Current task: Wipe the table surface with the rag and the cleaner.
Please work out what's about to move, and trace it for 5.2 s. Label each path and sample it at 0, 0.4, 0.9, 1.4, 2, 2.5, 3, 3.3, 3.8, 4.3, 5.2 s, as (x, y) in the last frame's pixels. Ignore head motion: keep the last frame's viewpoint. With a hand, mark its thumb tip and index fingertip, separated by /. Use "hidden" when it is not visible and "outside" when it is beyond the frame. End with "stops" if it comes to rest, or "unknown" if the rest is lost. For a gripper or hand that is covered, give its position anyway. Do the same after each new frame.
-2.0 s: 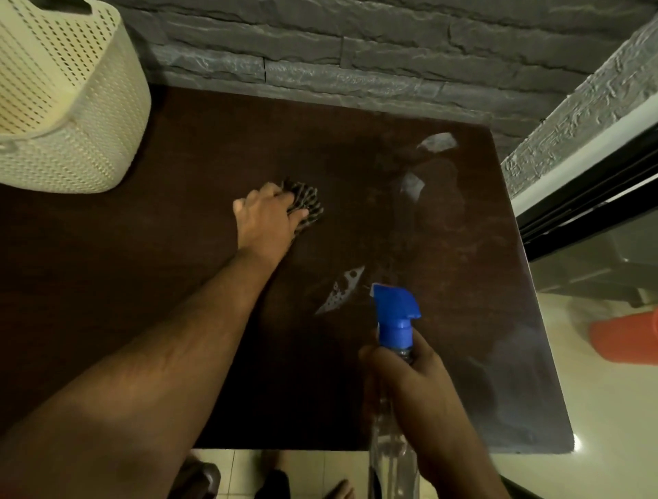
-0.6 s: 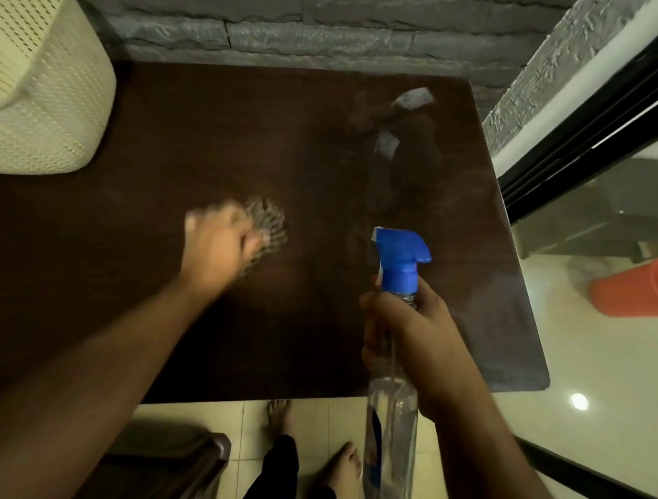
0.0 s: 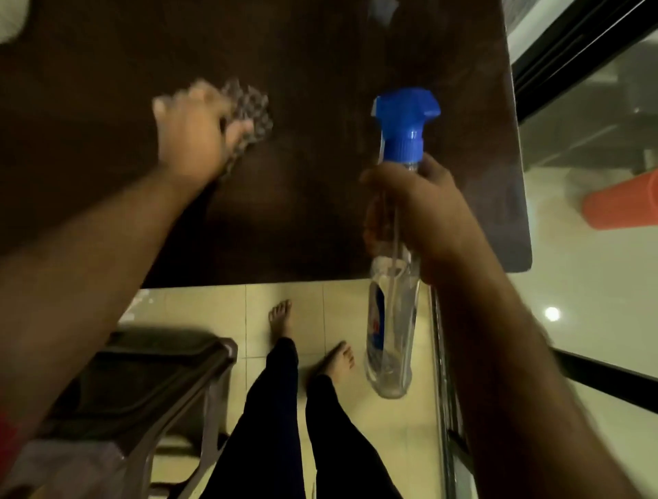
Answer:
black and white checked rag: (248, 110) (293, 241) (338, 243) (365, 179) (350, 157) (345, 46) outside outside outside outside outside
clear spray bottle with blue nozzle: (395, 262) (413, 303) (440, 318) (470, 325) (468, 324) (448, 242) (408, 77) outside outside outside outside
left hand: (247, 115)/(228, 111) (278, 246)/(267, 240) (334, 264)/(323, 256) (355, 207)/(344, 201) (344, 185)/(331, 182) (344, 56)/(327, 54) outside outside outside outside outside
right hand: (363, 180)/(370, 159) (378, 217)/(382, 199) (409, 231)/(410, 215) (445, 237)/(451, 221) (444, 240)/(445, 223) (415, 157)/(417, 145) outside outside outside outside outside

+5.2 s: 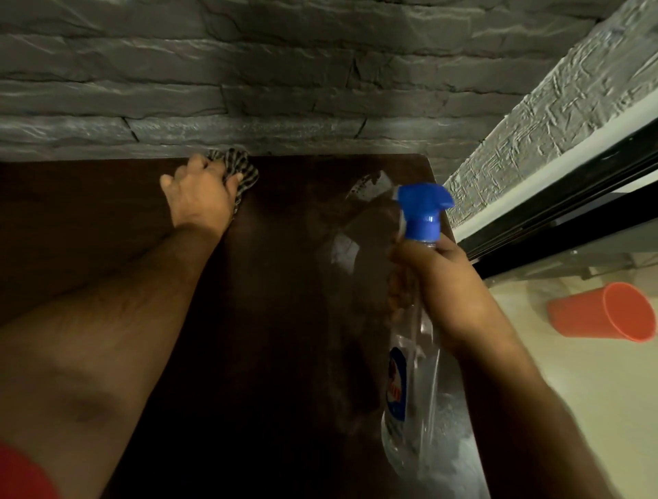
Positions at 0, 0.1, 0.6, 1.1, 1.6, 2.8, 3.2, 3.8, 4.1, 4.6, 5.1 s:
black and white checked rag: (237, 168) (239, 167) (237, 168) (289, 188) (324, 172) (349, 175) (309, 185) (368, 200) (325, 211) (281, 203) (309, 248)
clear spray bottle with blue nozzle: (414, 334) (423, 351) (412, 393) (410, 371) (424, 358) (415, 348) (426, 369) (428, 403) (429, 416) (443, 433) (462, 478)
left hand: (234, 172)/(214, 171) (234, 173)/(214, 172) (232, 175)/(213, 175) (283, 194)/(266, 194) (325, 172)/(312, 178) (353, 175)/(339, 174) (310, 179)/(294, 183) (369, 221)/(358, 217) (326, 213)/(310, 215) (282, 198)/(263, 201) (311, 256)/(293, 256)
right hand: (395, 256)/(393, 251) (398, 270)/(395, 265) (384, 310)/(384, 301) (376, 293)/(381, 287) (394, 289)/(394, 278) (389, 315)/(382, 282) (401, 338)/(392, 295) (395, 353)/(392, 310) (403, 363)/(399, 325) (405, 347)/(413, 328) (414, 386)/(420, 370)

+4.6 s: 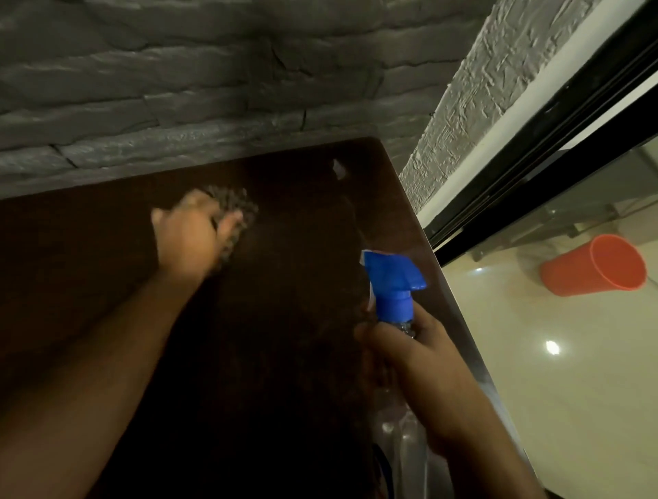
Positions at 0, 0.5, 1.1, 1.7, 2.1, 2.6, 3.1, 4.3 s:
black and white checked rag: (233, 208) (266, 249) (208, 240) (108, 327) (277, 268) (304, 245) (332, 277) (234, 316)
clear spray bottle with blue nozzle: (396, 414) (420, 457) outside outside outside (399, 473) outside outside
left hand: (232, 202)/(215, 209) (268, 257)/(252, 260) (207, 244)/(188, 250) (111, 338)/(91, 347) (275, 280)/(264, 279) (313, 280)/(299, 276) (329, 289)/(312, 286) (232, 326)/(206, 322)
right hand: (350, 333)/(360, 313) (364, 371)/(371, 353) (419, 469)/(422, 444) outside/(372, 473) (287, 460)/(295, 404) (362, 382)/(366, 370) outside/(448, 480) outside

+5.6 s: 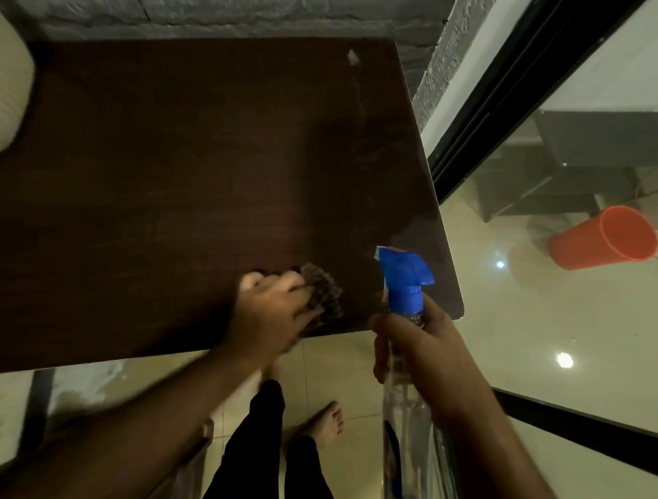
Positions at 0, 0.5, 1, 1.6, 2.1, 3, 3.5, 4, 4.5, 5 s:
black and white checked rag: (321, 291) (334, 293) (339, 231) (101, 248) (367, 298) (346, 159) (356, 48) (332, 70) (303, 73) (329, 53)
clear spray bottle with blue nozzle: (404, 393) (411, 375) (403, 383) (367, 368) (408, 366) (445, 323) (390, 145) (384, 83) (424, 104) (434, 136)
left hand: (307, 293)/(298, 289) (329, 309)/(320, 299) (340, 252)/(329, 245) (107, 256)/(90, 265) (363, 320)/(358, 307) (348, 160)/(333, 163) (356, 45)/(343, 46) (323, 71)/(313, 76) (303, 74)/(288, 82) (334, 50)/(317, 50)
right hand: (369, 321)/(375, 307) (382, 301)/(388, 288) (376, 307)/(382, 300) (335, 295)/(340, 280) (377, 291)/(383, 281) (413, 263)/(418, 257) (374, 119)/(375, 118) (371, 24)/(378, 33) (406, 46)/(410, 50) (415, 90)/(419, 99)

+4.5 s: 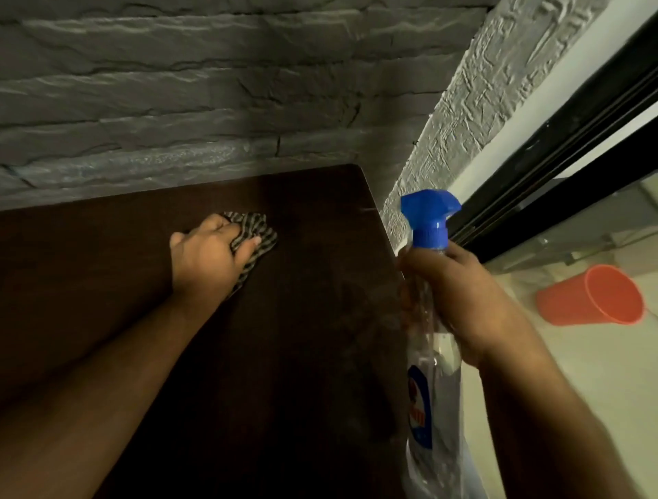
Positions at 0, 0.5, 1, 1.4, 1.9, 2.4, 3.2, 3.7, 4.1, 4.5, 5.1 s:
black and white checked rag: (253, 233) (284, 198) (334, 174) (374, 189) (386, 249) (377, 281) (289, 199) (278, 269) (429, 320) (318, 238) (294, 278)
clear spray bottle with blue nozzle: (432, 352) (468, 455) (436, 392) (420, 395) (427, 432) (442, 489) (427, 492) outside outside outside outside
left hand: (252, 239)/(234, 242) (289, 198)/(268, 194) (329, 176)/(316, 180) (371, 191)/(357, 191) (372, 258)/(357, 255) (373, 293)/(360, 284) (289, 203)/(264, 196) (274, 266)/(252, 259) (408, 336)/(398, 322) (339, 251)/(315, 246) (310, 291)/(285, 283)
right hand: (393, 263)/(395, 254) (423, 363)/(425, 352) (407, 341)/(400, 314) (393, 342)/(388, 321) (398, 359)/(400, 347) (407, 395)/(405, 377) (384, 396)/(391, 373) (426, 450)/(423, 422) outside outside outside

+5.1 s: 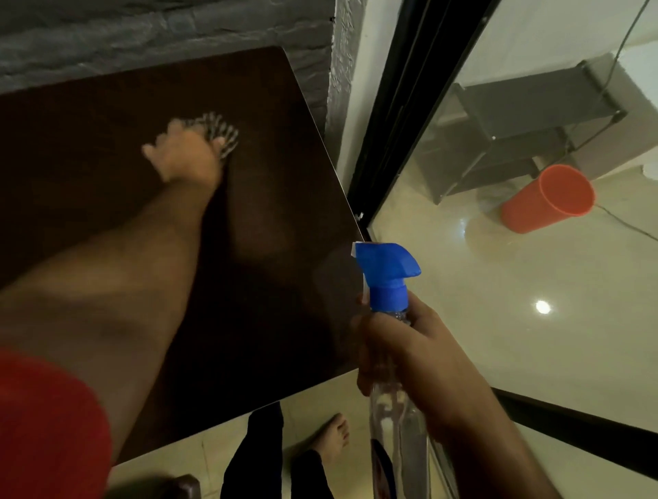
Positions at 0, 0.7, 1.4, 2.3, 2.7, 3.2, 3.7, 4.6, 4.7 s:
black and white checked rag: (217, 134) (294, 183) (279, 166) (341, 299) (356, 223) (361, 207) (303, 213) (244, 255) (212, 208)
clear spray bottle with blue nozzle: (395, 399) (433, 475) outside (414, 485) (427, 472) (430, 471) (448, 476) (433, 460) (424, 459)
left hand: (232, 143)/(213, 144) (292, 193)/(274, 187) (276, 171)/(258, 164) (327, 314)/(324, 296) (349, 230)/(334, 224) (362, 228)/(347, 224) (300, 223)/(284, 222) (231, 260)/(216, 256) (205, 219)/(187, 219)
right hand: (355, 334)/(353, 311) (384, 381)/(389, 361) (380, 420)/(387, 390) (384, 407)/(389, 380) (391, 380)/(403, 365) (397, 387)/(404, 367) (421, 391)/(420, 361) (392, 378)/(405, 351) (382, 378)/(395, 350)

